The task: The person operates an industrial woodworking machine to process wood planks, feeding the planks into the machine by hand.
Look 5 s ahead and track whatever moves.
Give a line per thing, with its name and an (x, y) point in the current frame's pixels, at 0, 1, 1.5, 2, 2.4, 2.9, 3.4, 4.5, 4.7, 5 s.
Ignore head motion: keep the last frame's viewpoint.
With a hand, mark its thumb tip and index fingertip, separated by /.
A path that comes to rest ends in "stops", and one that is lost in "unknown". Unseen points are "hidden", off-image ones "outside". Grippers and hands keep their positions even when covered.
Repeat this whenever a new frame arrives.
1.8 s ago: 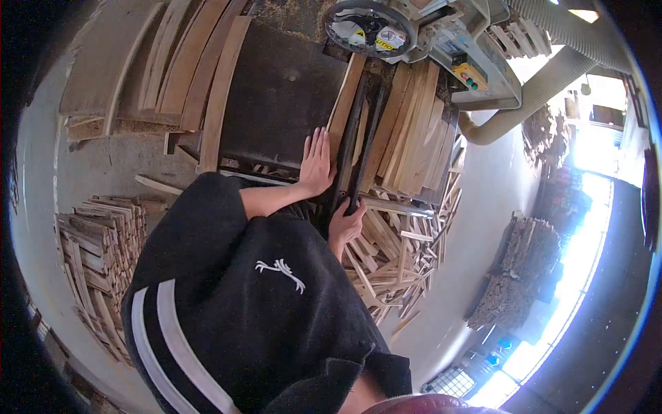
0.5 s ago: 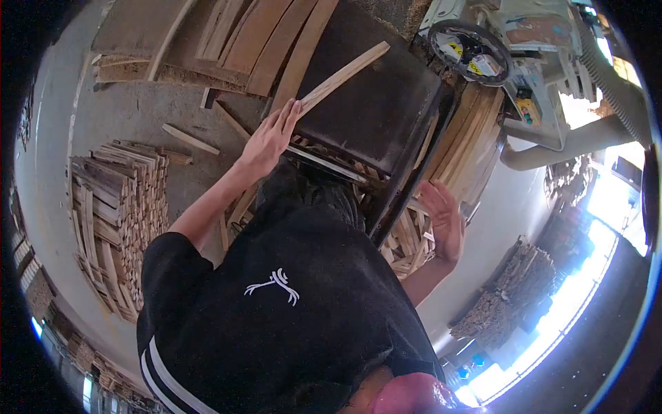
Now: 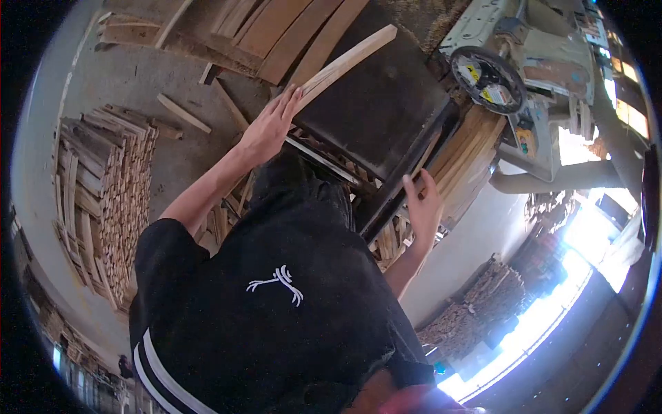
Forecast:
long light wooden plank: (331, 75) (295, 63) (298, 67) (302, 58) (306, 73) (341, 97) (348, 93) (313, 109) (319, 107) (343, 99)
pointed wood splinter with dark bark: hidden hidden hidden hidden hidden hidden hidden (285, 87) (255, 101) (254, 95)
left hand: (282, 125)/(299, 88) (257, 90)/(251, 84) (300, 48)/(295, 46) (295, 61)/(292, 58) (284, 89)/(279, 79) (312, 127)/(299, 106) (327, 116)/(306, 105) (293, 84)/(297, 95) (249, 77)/(265, 82) (237, 72)/(266, 68)
right hand: (420, 174)/(419, 170) (525, 51)/(515, 56) (527, 56)/(521, 60) (485, 36)/(504, 35) (345, 64)/(328, 67) (397, 80)/(356, 63) (397, 78)/(364, 69) (356, 50)/(344, 73) (374, 59)/(357, 68) (393, 75)/(374, 72)

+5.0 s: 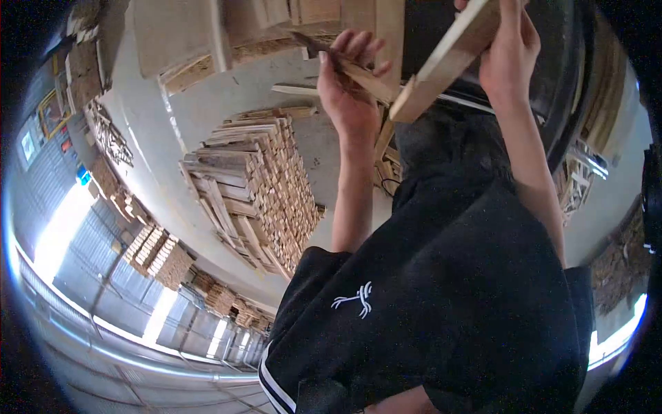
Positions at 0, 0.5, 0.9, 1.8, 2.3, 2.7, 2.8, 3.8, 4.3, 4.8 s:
long light wooden plank: (465, 36) (513, 23) (616, 119) (615, 137) (622, 103) hidden hidden hidden hidden hidden
pointed wood splinter with dark bark: (352, 70) (351, 62) (382, 45) hidden hidden hidden hidden hidden hidden hidden
left hand: (312, 57)/(346, 33) (290, 67)/(354, 30) (317, 36)/(425, 17) unknown

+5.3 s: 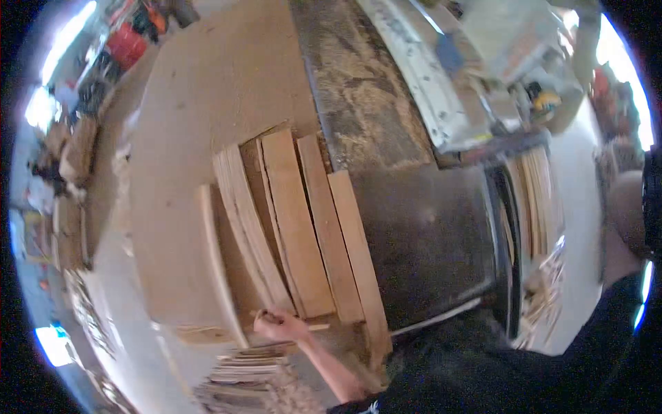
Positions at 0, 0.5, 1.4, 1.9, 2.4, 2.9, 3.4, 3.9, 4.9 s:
pointed wood splinter with dark bark: (284, 323) (375, 280) (383, 275) (421, 274) (507, 248) (522, 241) (489, 233) (493, 229) hidden
black machine handwheel: (504, 148) (504, 148) (513, 153) (507, 148) (507, 148) (507, 148) (538, 162) (550, 165) (639, 209)
thin wood offcut strip: hidden hidden hidden (515, 214) (530, 195) (520, 245) stops
left hand: (269, 305)/(272, 318) (385, 276)/(363, 284) (383, 282)/(377, 280) (416, 287)/(415, 286) (504, 256)/(500, 252) (500, 206)/(491, 195) (558, 164)/(528, 127) (541, 151)/(521, 131) (434, 198)/(421, 189)

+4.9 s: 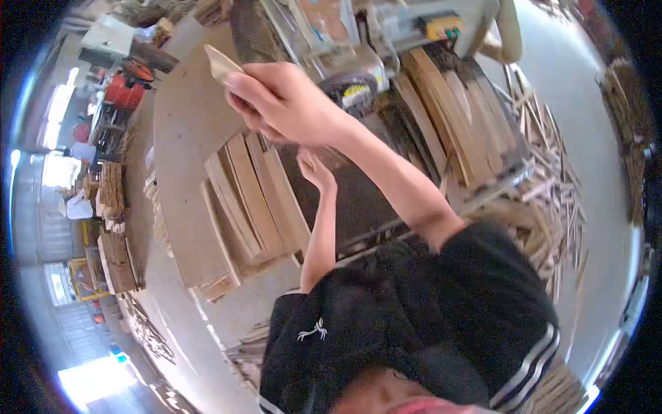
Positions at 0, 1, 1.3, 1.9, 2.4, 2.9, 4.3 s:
pointed wood splinter with dark bark: (264, 103) (391, 126) (388, 124) (391, 121) (393, 128) (345, 165) (344, 156)
left hand: (310, 152)/(305, 149) (323, 91)/(320, 85) (323, 89)/(320, 81) (322, 90)/(318, 87) (349, 84)/(345, 77) (313, 151)/(305, 138) (296, 192)/(275, 184)
right hand: (251, 115)/(267, 134) (379, 95)/(376, 115) (376, 94)/(375, 113) (379, 97)/(375, 109) (376, 89)/(379, 98) (318, 129)/(320, 136) (322, 135)/(327, 145)

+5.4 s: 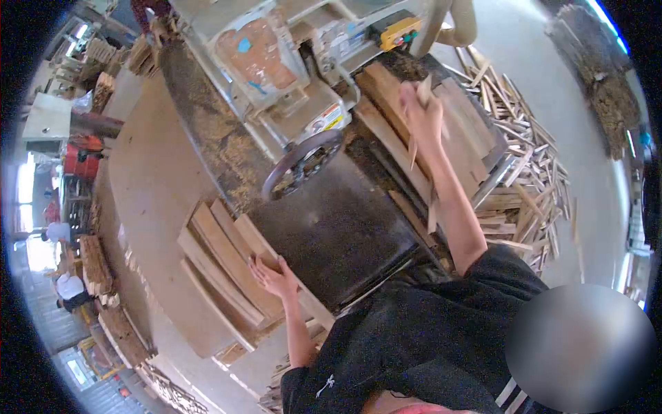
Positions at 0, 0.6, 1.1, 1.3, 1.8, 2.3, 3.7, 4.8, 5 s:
pointed wood splinter with dark bark: (419, 119) (427, 90) (411, 163) (373, 210) (323, 236) (322, 232) (318, 234) (332, 225) (331, 223)
left hand: (280, 257)/(258, 256) (278, 254)/(256, 253) (277, 257)/(255, 256) (278, 258)/(255, 257) (276, 260)/(254, 260) (276, 261)/(254, 261) (294, 169)/(283, 156) (277, 222)/(248, 222) (281, 189)/(262, 177)
right hand: (403, 89)/(398, 97) (405, 56)/(402, 43) (387, 142)/(389, 137) (349, 190)/(348, 200) (281, 202)/(290, 219) (282, 196)/(294, 217) (282, 202)/(284, 208) (302, 186)/(309, 209) (294, 181)/(304, 205)

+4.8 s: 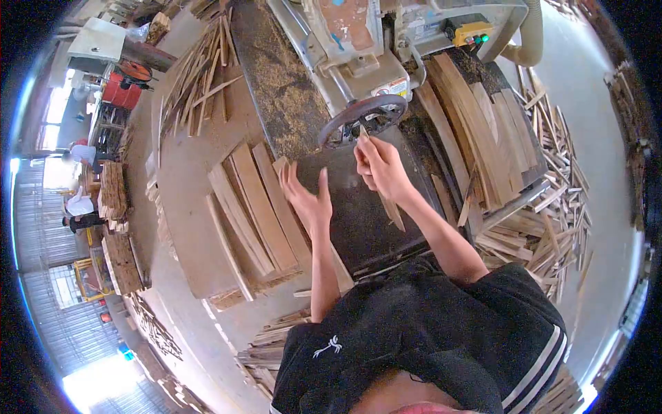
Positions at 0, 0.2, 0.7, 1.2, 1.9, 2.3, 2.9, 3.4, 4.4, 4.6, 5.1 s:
pointed wood splinter with dark bark: (381, 181) (381, 178) (383, 181) (361, 196) (366, 194) (364, 196) (359, 199) (359, 196) (402, 168) (400, 168) (406, 163)
left hand: (322, 171)/(294, 163) (337, 139)/(322, 122) (329, 134)/(331, 123) (326, 148)/(327, 144) (304, 157)/(304, 157) (359, 175)/(349, 169) (355, 175)/(331, 196) (365, 113)/(357, 102) (319, 181)/(302, 174) (315, 185)/(296, 178) (307, 182)/(291, 178)
right hand: (362, 137)/(362, 161) (357, 129)/(360, 155) (358, 121)/(363, 148) (328, 150)/(335, 168) (343, 149)/(346, 171) (338, 147)/(339, 167) (338, 148)/(341, 169) (338, 151)/(344, 167) (398, 120)/(395, 141) stops

